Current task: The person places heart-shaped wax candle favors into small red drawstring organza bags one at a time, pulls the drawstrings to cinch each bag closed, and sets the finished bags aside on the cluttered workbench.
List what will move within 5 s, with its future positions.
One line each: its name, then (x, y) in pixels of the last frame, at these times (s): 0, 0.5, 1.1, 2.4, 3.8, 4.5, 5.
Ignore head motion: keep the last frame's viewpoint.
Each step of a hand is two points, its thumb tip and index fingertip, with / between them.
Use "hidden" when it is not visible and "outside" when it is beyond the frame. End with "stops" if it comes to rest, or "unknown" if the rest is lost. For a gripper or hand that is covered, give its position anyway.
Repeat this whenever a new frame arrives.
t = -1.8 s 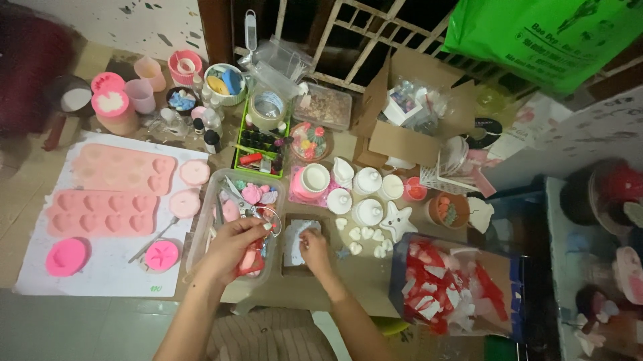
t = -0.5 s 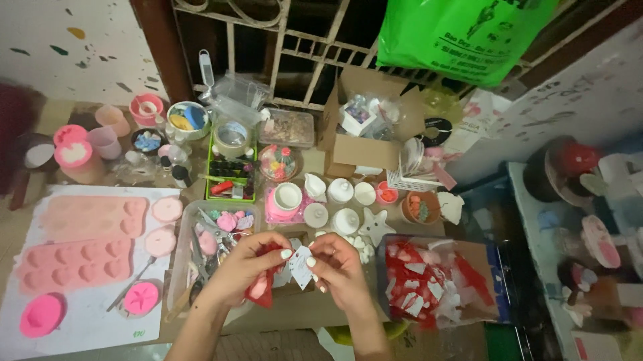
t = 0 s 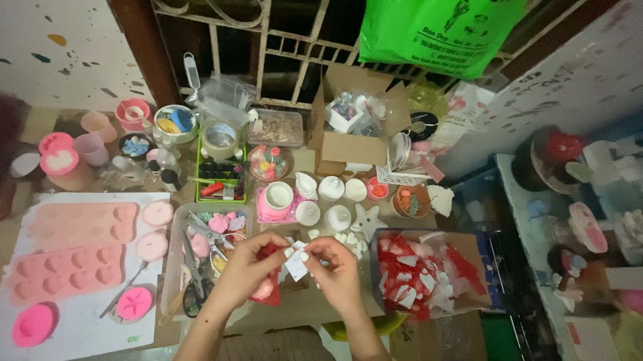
red organza bag with heart favor: (265, 288) (290, 286) (346, 264) (392, 294) (387, 285) (380, 303) (384, 306)
white paper tag: (296, 262) (319, 255) (386, 252) (388, 287) (397, 301) stops
left hand: (286, 255)/(289, 252) (308, 260)/(312, 253) (343, 260)/(346, 247) (386, 288)/(371, 277) (390, 269)/(389, 241) (386, 294)/(383, 270) (382, 291)/(387, 267)
right hand: (304, 258)/(306, 249) (327, 258)/(327, 255) (393, 242)/(395, 241) (420, 275)/(418, 272) (386, 271)/(380, 267) (396, 259)/(386, 256) (391, 272)/(395, 266)

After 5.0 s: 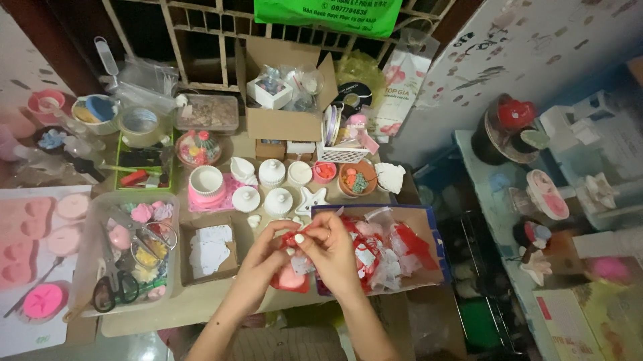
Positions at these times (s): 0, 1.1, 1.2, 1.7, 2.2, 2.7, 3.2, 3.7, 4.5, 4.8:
red organza bag with heart favor: (291, 271) (289, 254) (289, 254) (288, 256) (281, 252) (286, 248) (310, 263) hidden hidden hidden
white paper tag: (302, 264) hidden hidden hidden (301, 234) (295, 260) (312, 273) hidden hidden hidden
red organza drawstring bag: hidden hidden hidden hidden hidden hidden hidden hidden (218, 261) (209, 272)
white wax heart: hidden hidden hidden hidden hidden hidden (281, 221) (281, 221) (281, 221) (265, 232)
left hand: (288, 255)/(294, 230) (282, 230)/(287, 230) (283, 227)/(290, 227) (281, 228)/(286, 230) (260, 220)/(266, 221) (261, 216)/(264, 218) (298, 233)/(299, 235) (289, 239)/(289, 230) (214, 255)/(218, 250) (198, 260)/(203, 260)
right hand: (301, 236)/(306, 229) (302, 233)/(298, 225) (304, 231)/(299, 225) (297, 255)/(295, 242) (311, 250)/(310, 245) (311, 265)/(312, 266) (302, 285)/(315, 268) (419, 258)/(432, 254) (274, 273)/(273, 268) (275, 245)/(281, 235)

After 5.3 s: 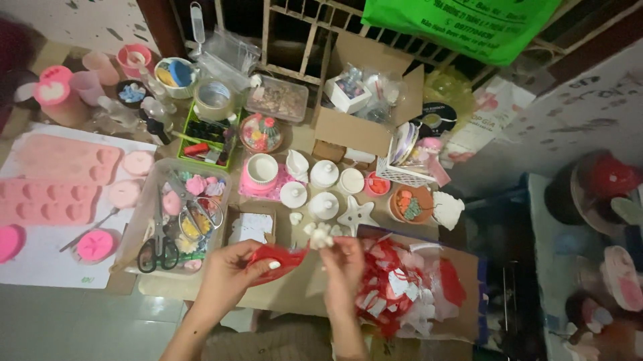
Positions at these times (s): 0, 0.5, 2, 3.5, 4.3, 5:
red organza drawstring bag: (273, 263) (297, 273) (316, 276) (309, 284) (306, 287) (312, 280)
white wax heart: (320, 239) (325, 302) (326, 321) (318, 323) (315, 328) (323, 315)
left hand: (271, 263)/(272, 257) (301, 276)/(296, 269) (295, 243)/(312, 236) (298, 250)/(308, 243) (296, 257)/(309, 241) (306, 246)/(311, 247)
right hand: (323, 246)/(333, 239) (322, 276)/(334, 261) (348, 264)/(346, 261) (316, 246)/(316, 239) (313, 253)/(311, 246) (325, 246)/(326, 236)

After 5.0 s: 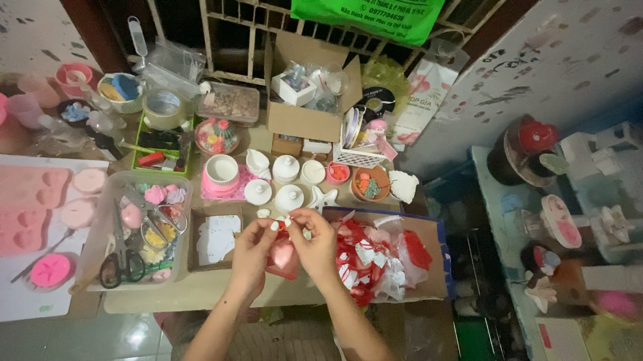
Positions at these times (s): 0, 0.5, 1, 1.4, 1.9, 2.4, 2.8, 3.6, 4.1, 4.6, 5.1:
red organza drawstring bag: (282, 256) (283, 253) (283, 254) (279, 245) (275, 247) (284, 240) (301, 223) (200, 251) (157, 232) (152, 225) (167, 234)
white wax heart: (282, 256) (283, 251) (282, 252) (277, 247) (273, 258) hidden hidden (194, 258) (155, 243) (147, 235) (163, 240)
left hand: (273, 226)/(278, 227) (277, 224)/(279, 224) (273, 224)/(280, 223) (261, 219)/(267, 219) (237, 220)/(246, 220) (224, 218)/(234, 219) (238, 216)/(246, 215) (206, 214)/(215, 213) (164, 200)/(171, 205) (160, 196)/(167, 198) (176, 203)/(181, 204)
right hand: (290, 223)/(290, 214) (290, 226)/(288, 219) (293, 241)/(284, 227) (306, 236)/(308, 231) (329, 247)/(335, 245) (335, 253)/(342, 249) (329, 234)/(336, 225) (216, 218)/(214, 208) (220, 239)/(224, 225) (228, 239)/(232, 233) (242, 226)/(242, 223)

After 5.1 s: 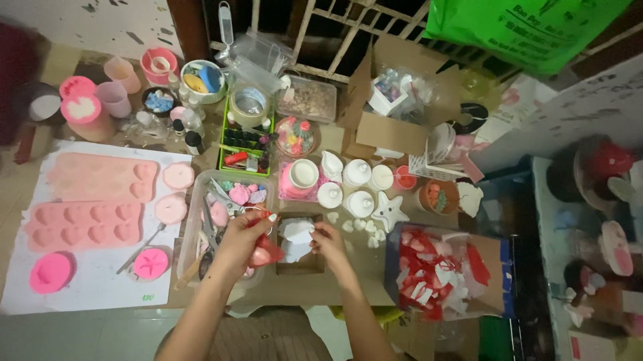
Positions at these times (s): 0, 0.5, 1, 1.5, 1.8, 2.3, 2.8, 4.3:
red organza drawstring bag: (263, 250) (270, 253) (273, 265) (275, 264) (280, 258) (286, 258) (292, 273) (316, 264)
white wax heart: (260, 256) (266, 260) (270, 268) (270, 270) (275, 267) (281, 268) (287, 283) (306, 268)
white paper tag: (298, 232) (290, 226) (305, 235) (308, 244) (307, 226) (321, 218) (325, 253) (364, 243)
spare white paper tags: (303, 234) (318, 226) (326, 235) (318, 238) (325, 233) hidden hidden hidden
left hand: (271, 220)/(274, 219) (283, 231)/(282, 229) (293, 237)/(299, 237) (299, 241)/(300, 241) (299, 228)/(300, 224) (300, 227)/(301, 225) (312, 237)/(320, 237) (316, 251)/(325, 238)
right hand: (312, 233)/(311, 228) (332, 229)/(331, 223) (337, 238)/(335, 232) (333, 246)/(329, 241) (335, 237)/(332, 227) (328, 224)/(331, 216) (332, 247)/(337, 236) (373, 230)/(371, 229)

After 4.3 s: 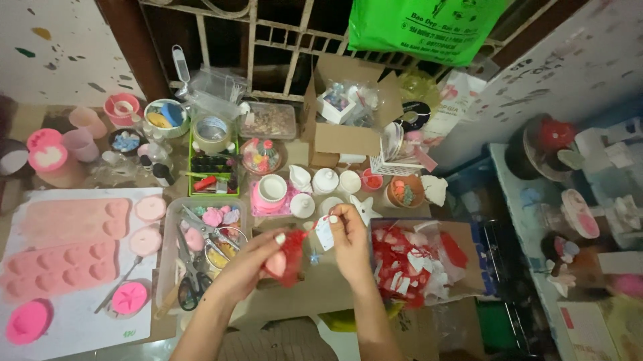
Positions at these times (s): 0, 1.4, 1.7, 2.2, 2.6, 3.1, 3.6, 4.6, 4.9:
red organza drawstring bag: (284, 259) (343, 248) (353, 257) (379, 268) (379, 245) (379, 261) (381, 273) stops
white wax heart: (275, 264) hidden (348, 265) (356, 268) (363, 269) (372, 272) (379, 274) (380, 265) (380, 268)
white paper tag: (325, 232) (356, 249) (371, 251) (376, 255) (380, 258) (385, 262) hidden hidden hidden
left hand: (283, 247)/(293, 235) (344, 249)/(332, 231) (338, 249)/(339, 243) (371, 243)/(379, 218) (378, 268)/(376, 230) (373, 257)/(372, 242) (380, 256)/(384, 246) (370, 249)/(372, 246) (370, 248)/(372, 244)
right hand: (332, 218)/(331, 217) (373, 228)/(370, 230) (377, 224)/(378, 225) (369, 247)/(365, 231) (390, 230)/(377, 227) (398, 233)/(385, 232) (389, 246)/(393, 242) (395, 251)/(391, 243) (394, 250)/(391, 246)

